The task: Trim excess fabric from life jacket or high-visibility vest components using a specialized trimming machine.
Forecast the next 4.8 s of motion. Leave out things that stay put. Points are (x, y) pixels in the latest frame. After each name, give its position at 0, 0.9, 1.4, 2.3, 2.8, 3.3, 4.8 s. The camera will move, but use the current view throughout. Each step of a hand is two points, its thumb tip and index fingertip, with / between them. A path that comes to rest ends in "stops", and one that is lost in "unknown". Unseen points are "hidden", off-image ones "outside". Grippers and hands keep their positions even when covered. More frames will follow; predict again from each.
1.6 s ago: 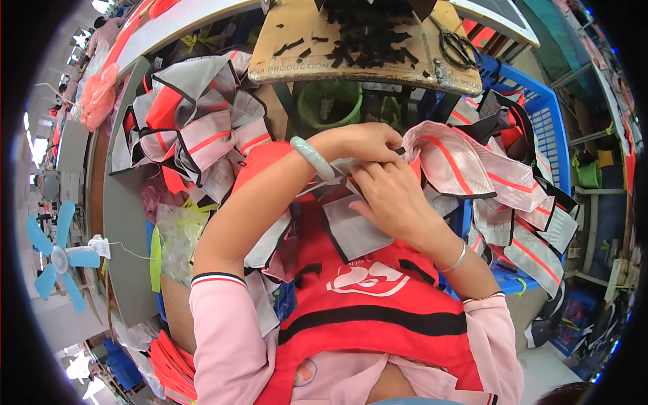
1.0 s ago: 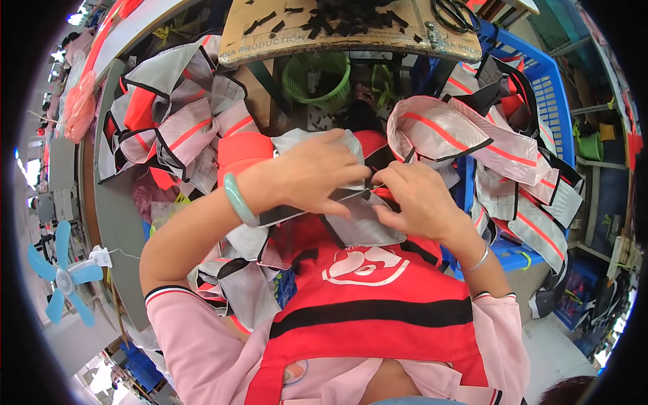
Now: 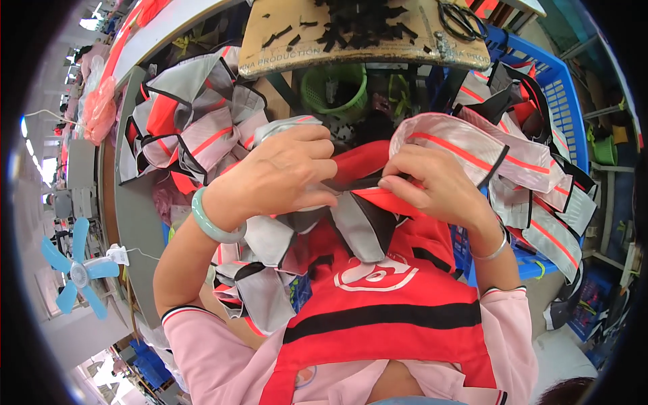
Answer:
grey and orange vest piece with black trim: (430, 142) (444, 50) (414, 34) (421, 22) (571, 197) (558, 205) (553, 184)
grey and orange vest piece with black trim: (289, 208) (319, 103) (316, 77) (311, 72) (303, 163) (324, 184) (336, 187)
left hand: (332, 200)/(318, 178) (343, 31)/(342, 33) (337, 5)/(334, 13) (312, 3)/(316, 8) (298, 123)/(300, 121) (331, 148)/(332, 145) (362, 151)/(362, 167)
right hand: (390, 185)/(397, 180) (398, 28)/(400, 32) (381, 2)/(384, 9) outside/(400, 3) unknown

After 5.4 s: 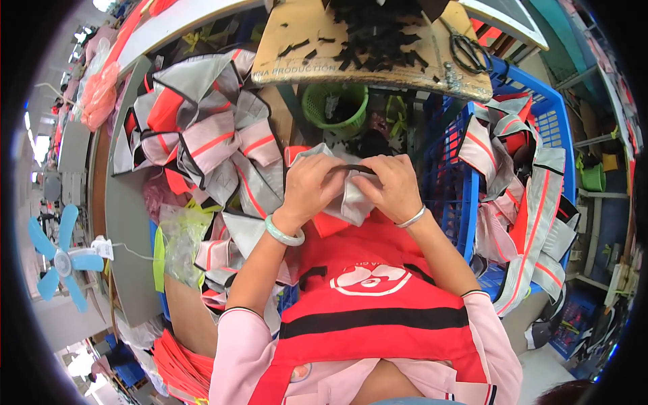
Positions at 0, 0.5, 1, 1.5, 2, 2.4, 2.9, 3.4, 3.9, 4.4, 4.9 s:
grey and orange vest piece with black trim: (342, 197) (361, 142) (356, 93) (356, 83) (353, 79) (344, 119) (378, 164) (361, 161) (366, 148) (349, 106) (345, 96)
left hand: (340, 174)/(340, 166) (369, 88)/(365, 80) (363, 39)/(358, 40) (361, 26)/(357, 26) (358, 16)/(356, 15) (363, 72)/(355, 72) (387, 135)/(384, 104) (338, 157)/(357, 122) (348, 101)/(350, 97) (354, 41)/(354, 46) (350, 28)/(343, 28)
right hand: (361, 180)/(366, 168) (406, 97)/(403, 86) (394, 43)/(398, 40) (388, 31)/(390, 30) (389, 20)/(389, 21) (386, 125)/(383, 99) (401, 138)/(405, 130) (384, 159)/(392, 151) (405, 96)/(406, 94) (402, 39)/(406, 47) (396, 26)/(397, 36)

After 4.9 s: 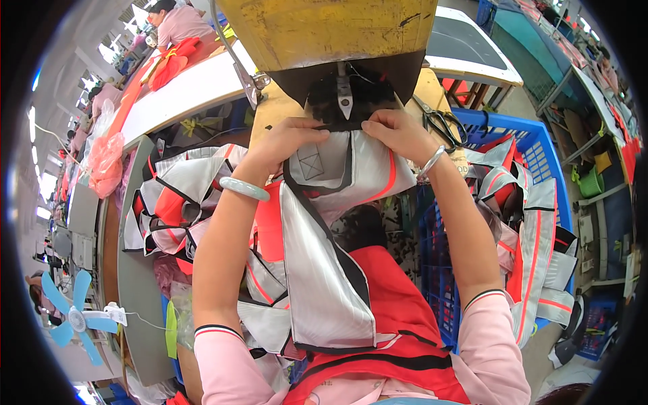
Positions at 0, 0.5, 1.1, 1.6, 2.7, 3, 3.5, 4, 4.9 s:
grey and orange vest piece with black trim: (326, 202) (322, 195) (304, 254) (332, 283) (360, 287) (359, 255) (343, 220) (340, 206) (365, 248)
left hand: (322, 135)/(318, 130) (321, 126)/(316, 120) (287, 210)/(297, 201) (305, 261)/(299, 255) (327, 247)/(340, 230) (326, 193)/(327, 183) (319, 142)/(317, 143) (315, 125)/(315, 124) (307, 206)/(309, 196)
right hand: (364, 126)/(367, 132) (363, 114)/(367, 123) (350, 247)/(344, 207) (375, 249)/(368, 242) (383, 236)/(383, 228) (378, 187)/(379, 179) (369, 138)/(373, 135) (360, 122)/(363, 123) (445, 165)/(445, 155)

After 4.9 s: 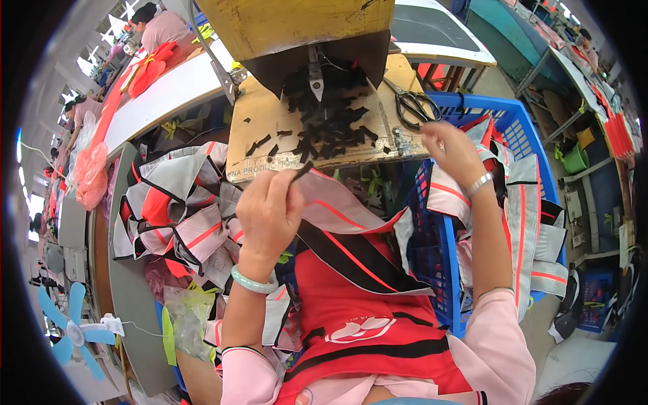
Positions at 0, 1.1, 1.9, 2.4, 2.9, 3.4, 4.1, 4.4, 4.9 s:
grey and orange vest piece with black trim: (349, 223) (337, 243) (329, 206) (327, 201) (357, 203) (371, 183) (368, 168) (367, 165) (378, 171)
black-handled scissors: (410, 103) (363, 219) (417, 120) (409, 117) (416, 116) stops
left hand: (291, 185)/(291, 174) (326, 196)/(328, 188) (304, 112)/(302, 107) (312, 113)/(312, 110) (316, 158)/(321, 150) (317, 129)/(319, 129) (314, 109)/(312, 113) (313, 104)/(311, 107) (290, 109)/(299, 111)
right hand: (424, 142)/(424, 134) (357, 254)/(369, 206) (420, 136)/(431, 128) (414, 126)/(425, 116) (369, 179)/(361, 173) (385, 159)/(379, 147) (380, 140)/(369, 135) (379, 136)/(367, 131) (392, 144)/(381, 134)

